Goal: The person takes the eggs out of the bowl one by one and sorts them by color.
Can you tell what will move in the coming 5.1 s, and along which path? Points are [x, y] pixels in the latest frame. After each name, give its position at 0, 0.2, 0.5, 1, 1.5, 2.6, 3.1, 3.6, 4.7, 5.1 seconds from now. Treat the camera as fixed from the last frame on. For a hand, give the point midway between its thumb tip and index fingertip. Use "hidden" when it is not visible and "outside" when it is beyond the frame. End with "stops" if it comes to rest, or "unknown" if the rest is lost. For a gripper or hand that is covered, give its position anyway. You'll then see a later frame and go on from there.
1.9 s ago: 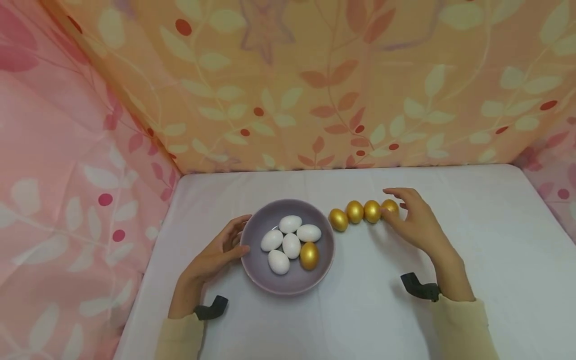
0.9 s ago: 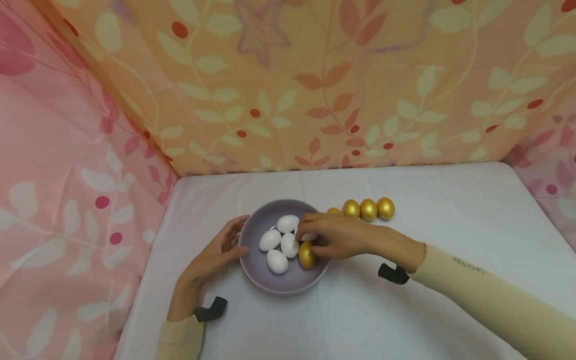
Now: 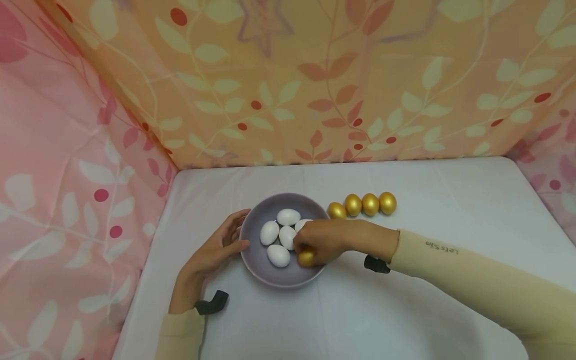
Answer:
gold egg: [306, 257] [306, 256] [304, 253] [306, 236] [323, 219] [367, 200] [377, 197] [400, 194] [407, 203] [406, 203]
right hand: [306, 261] [304, 261] [302, 260] [303, 241] [323, 223] [366, 200] [377, 196] [399, 191] [405, 198] [403, 198]

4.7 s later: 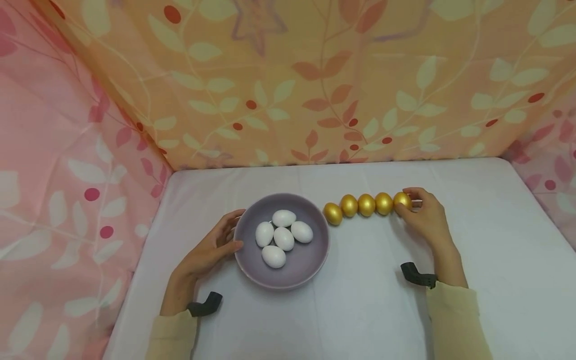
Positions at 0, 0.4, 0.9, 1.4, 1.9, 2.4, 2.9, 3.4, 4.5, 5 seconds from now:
white egg: [301, 232] [301, 232] [301, 232] [301, 232] [301, 232] [298, 230] [297, 231] [296, 231] [325, 220] [343, 231]
right hand: [401, 198] [399, 199] [399, 190] [352, 187] [296, 214] [290, 232] [294, 235] [294, 237] [322, 220] [341, 231]

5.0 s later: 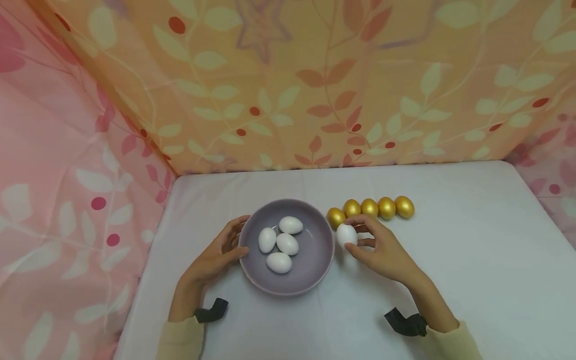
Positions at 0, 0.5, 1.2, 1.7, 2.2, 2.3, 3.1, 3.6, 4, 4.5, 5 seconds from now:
white egg: [347, 236] [352, 248] [351, 253] [350, 252] [350, 251] [350, 251] hidden hidden hidden hidden hidden
right hand: [345, 236] [349, 248] [349, 253] [348, 252] [348, 249] [347, 248] [323, 224] [293, 224] [284, 228] [282, 231] [279, 232]

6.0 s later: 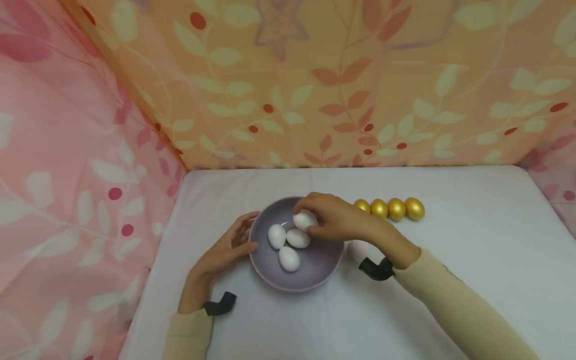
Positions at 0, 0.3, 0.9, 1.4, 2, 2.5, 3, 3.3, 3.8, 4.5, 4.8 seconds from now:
white egg: [305, 220] [317, 218] [343, 218] [366, 225] [376, 238] [376, 243] [377, 245] [377, 245] [376, 240] stops
right hand: [300, 223] [314, 221] [344, 220] [367, 227] [373, 237] [373, 242] [374, 243] [374, 240] [374, 231] [345, 223] [326, 223]

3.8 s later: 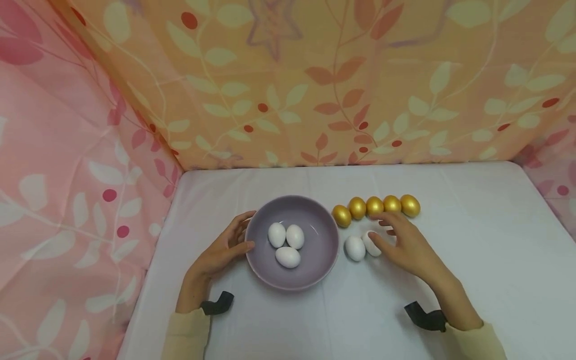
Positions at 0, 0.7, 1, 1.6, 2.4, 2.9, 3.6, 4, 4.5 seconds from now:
right hand: [370, 229] [340, 222] [322, 222] [293, 226] [271, 229] [266, 238] [266, 241] stops

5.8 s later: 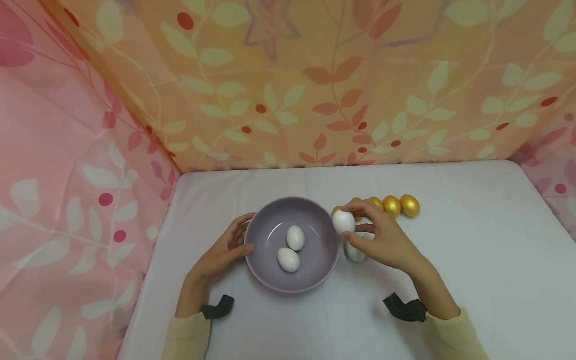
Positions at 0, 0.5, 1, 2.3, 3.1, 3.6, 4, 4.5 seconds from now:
white egg: [344, 223] [367, 226] [383, 228] [392, 238] [391, 240] [392, 240] hidden hidden
right hand: [343, 225] [367, 228] [384, 229] [389, 236] [391, 236] [391, 219] [365, 217] [326, 214]

